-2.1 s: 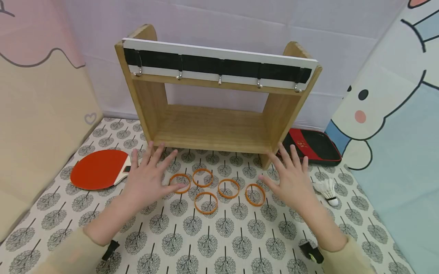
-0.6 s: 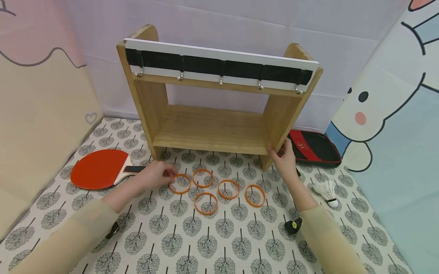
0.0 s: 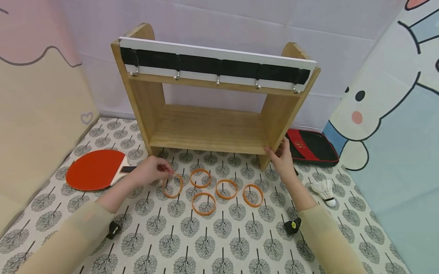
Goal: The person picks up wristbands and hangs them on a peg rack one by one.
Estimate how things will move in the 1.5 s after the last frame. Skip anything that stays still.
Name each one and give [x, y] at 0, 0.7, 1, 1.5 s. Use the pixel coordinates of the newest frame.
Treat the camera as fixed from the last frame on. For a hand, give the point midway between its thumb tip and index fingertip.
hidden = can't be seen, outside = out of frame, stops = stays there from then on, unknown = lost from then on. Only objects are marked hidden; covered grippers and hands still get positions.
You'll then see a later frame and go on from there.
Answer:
orange wristband: [173, 186] [167, 171] [163, 155] [151, 111]
left hand: [170, 175] [163, 160] [156, 141] [135, 99]

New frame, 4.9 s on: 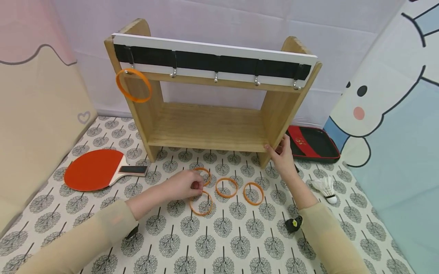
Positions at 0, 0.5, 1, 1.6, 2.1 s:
orange wristband: [201, 203] [200, 200] [201, 178] [187, 136] [175, 99]
left hand: [199, 194] [200, 190] [200, 170] [176, 126] [156, 89]

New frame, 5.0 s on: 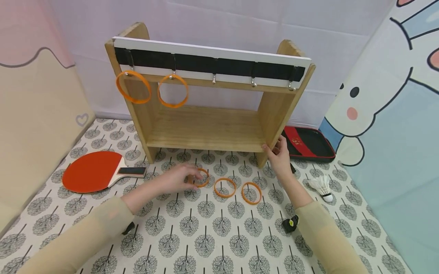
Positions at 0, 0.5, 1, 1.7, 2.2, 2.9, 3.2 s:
orange wristband: [199, 178] [199, 178] [200, 177] [201, 172] [200, 159] [210, 116] [209, 91]
left hand: [198, 186] [197, 188] [196, 183] [198, 171] [200, 150] [199, 107] [194, 89]

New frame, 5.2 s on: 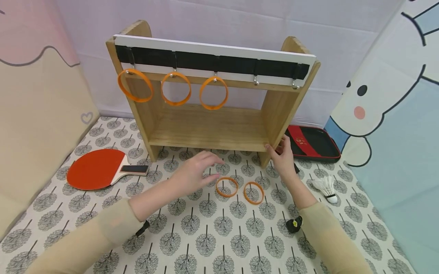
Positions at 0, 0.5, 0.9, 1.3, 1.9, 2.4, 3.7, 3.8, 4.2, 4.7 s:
orange wristband: [227, 187] [227, 187] [227, 188] [227, 188] [228, 183] [226, 184] [251, 128] [254, 120] [256, 91] [251, 97]
left hand: [221, 170] [228, 187] [223, 193] [220, 195] [221, 188] [226, 184] [236, 122] [237, 116] [239, 98] [239, 107]

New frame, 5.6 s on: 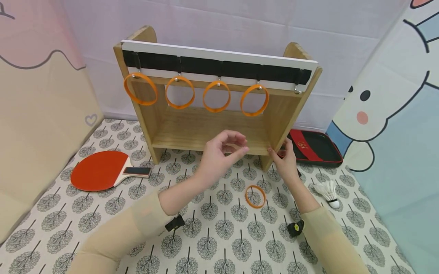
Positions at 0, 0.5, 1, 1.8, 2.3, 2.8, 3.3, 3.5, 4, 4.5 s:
orange wristband: [255, 196] [255, 196] [255, 196] [256, 197] [256, 195] [254, 193] [250, 186] [251, 182] [264, 162] [276, 141]
left hand: [246, 144] [247, 181] [245, 197] [247, 200] [248, 199] [248, 194] [246, 186] [248, 180] [255, 160] [265, 138]

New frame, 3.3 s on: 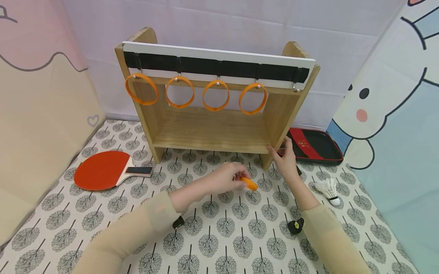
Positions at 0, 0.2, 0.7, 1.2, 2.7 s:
orange wristband: [250, 183] [251, 180] [263, 160] [274, 138] [287, 101]
left hand: [246, 184] [248, 178] [255, 158] [264, 136] [277, 108]

